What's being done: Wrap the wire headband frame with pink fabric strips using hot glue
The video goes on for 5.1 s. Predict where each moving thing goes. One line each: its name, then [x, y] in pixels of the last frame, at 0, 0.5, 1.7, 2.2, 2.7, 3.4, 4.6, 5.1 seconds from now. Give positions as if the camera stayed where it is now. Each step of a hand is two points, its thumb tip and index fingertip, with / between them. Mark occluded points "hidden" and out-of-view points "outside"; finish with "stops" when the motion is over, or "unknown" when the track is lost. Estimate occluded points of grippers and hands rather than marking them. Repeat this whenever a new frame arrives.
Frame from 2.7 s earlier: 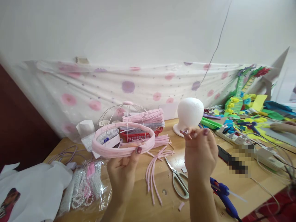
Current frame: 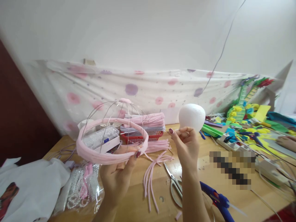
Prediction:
pink-wrapped wire headband frame: [113, 134] [114, 134] [132, 128] [136, 128] [148, 132] [147, 136] [146, 134] [139, 138]
left hand: [136, 152]/[138, 153] [132, 150]/[131, 150] [142, 149]/[139, 146] [140, 147]/[144, 145] [139, 156]/[142, 155] [134, 149]/[138, 152] [139, 149]/[140, 142] [138, 152]/[142, 153]
right hand: [173, 130]/[180, 132] [154, 137]/[151, 149] [144, 145]/[148, 140] [146, 142]/[152, 137] [156, 133]/[158, 131] [156, 137]/[155, 134] [159, 135]/[158, 133] [152, 137]/[152, 135]

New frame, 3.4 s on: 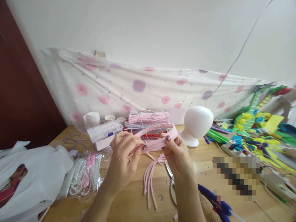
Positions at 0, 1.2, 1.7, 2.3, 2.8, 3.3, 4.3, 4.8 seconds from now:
pink-wrapped wire headband frame: [154, 133] [154, 131] [146, 135] [155, 128] [162, 127] [171, 123] [149, 137] [149, 137]
left hand: [140, 146]/[145, 149] [145, 146]/[148, 139] [144, 149]/[148, 151] [113, 146]/[107, 151] [85, 132]/[94, 142] [79, 133]/[73, 133] [135, 142]/[137, 147] [122, 137]/[125, 149]
right hand: [165, 136]/[163, 133] [168, 134]/[167, 132] [160, 136]/[160, 134] [171, 131]/[174, 131] [178, 130]/[181, 130] [186, 129]/[190, 130] [164, 134]/[165, 133] [166, 133]/[167, 131]

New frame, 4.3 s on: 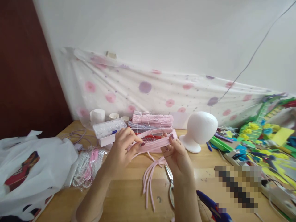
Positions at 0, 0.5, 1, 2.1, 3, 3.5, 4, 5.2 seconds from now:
pink-wrapped wire headband frame: [154, 137] [153, 137] [164, 134] [156, 157] [144, 152] [143, 206] [145, 201] [143, 193]
blue hot glue gun: [215, 208] [215, 208] [215, 208] [215, 208] [215, 208] [215, 208] [215, 208] [231, 217]
left hand: [140, 141]/[141, 146] [129, 134]/[131, 146] [66, 123]/[75, 150] [142, 151]/[147, 142] [141, 156]/[143, 146] [129, 188]/[128, 179] [147, 207]/[151, 206] [140, 201]/[141, 206]
right hand: [169, 136]/[169, 135] [171, 135]/[171, 133] [182, 135]/[186, 134] [169, 143]/[163, 140] [182, 145]/[175, 144] [162, 208]/[159, 207] [153, 218]/outside [228, 214]/outside

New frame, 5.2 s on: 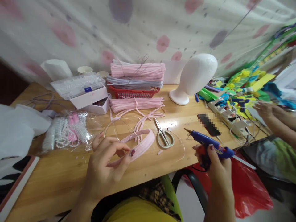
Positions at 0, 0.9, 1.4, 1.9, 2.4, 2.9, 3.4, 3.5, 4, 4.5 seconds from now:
pink-wrapped wire headband frame: [129, 143] [137, 145] [136, 144] [136, 144] [136, 144] [137, 144] [137, 143] [137, 143] [138, 144] [139, 142]
blue hot glue gun: [209, 146] [192, 175] [192, 171] [191, 172] [190, 172] [187, 175] [185, 183] [184, 184] [212, 156] [193, 141]
left hand: [127, 150]/[128, 153] [140, 154]/[142, 160] [141, 154]/[144, 159] [141, 153]/[144, 159] [140, 153]/[143, 159] [141, 153]/[143, 160] [142, 153]/[143, 160] [142, 153]/[142, 160] [141, 153]/[145, 155] [141, 153]/[145, 155]
right hand: [207, 144]/[198, 149] [180, 182]/[183, 177] [180, 176]/[185, 177] [179, 173]/[185, 178] [177, 176]/[184, 177] [172, 182]/[180, 180] [169, 187]/[180, 184] [168, 189]/[180, 185] [202, 150]/[196, 154] [191, 138]/[191, 144]

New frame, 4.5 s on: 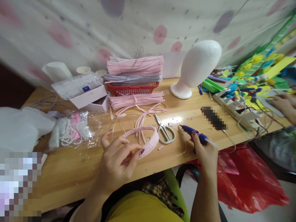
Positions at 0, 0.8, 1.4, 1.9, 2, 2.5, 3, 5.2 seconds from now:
pink-wrapped wire headband frame: [135, 138] [125, 138] [119, 141] [119, 142] [120, 142] [119, 145] [127, 147] [129, 152]
left hand: [136, 148]/[141, 150] [122, 148]/[126, 150] [116, 153]/[121, 156] [121, 158]/[120, 158] [124, 162]/[121, 157] [118, 161]/[119, 158] [123, 162]/[122, 159] [127, 164]/[126, 160]
right hand: [192, 132]/[193, 138] [143, 138]/[148, 149] [137, 142]/[141, 151] [137, 142]/[141, 151] [138, 142]/[141, 151] [138, 145]/[138, 153] [143, 150]/[148, 165] [206, 186]/[193, 195]

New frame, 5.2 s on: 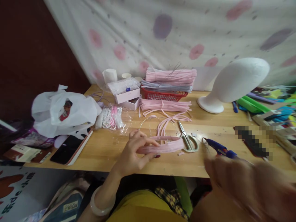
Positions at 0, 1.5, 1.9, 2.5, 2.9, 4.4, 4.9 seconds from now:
pink-wrapped wire headband frame: [160, 142] [156, 143] [157, 141] [158, 144] [158, 144] [162, 138] [169, 158]
left hand: [156, 151]/[158, 147] [151, 156]/[152, 139] [152, 157]/[154, 141] [154, 153]/[159, 147] [153, 151]/[160, 149] [127, 136]/[130, 134] [136, 145]/[138, 138]
right hand: [239, 174]/[223, 184] [169, 160]/[167, 146] [168, 157]/[164, 149] [169, 157]/[163, 153] [167, 157]/[163, 152] [176, 153]/[174, 143] [187, 185]/[184, 177]

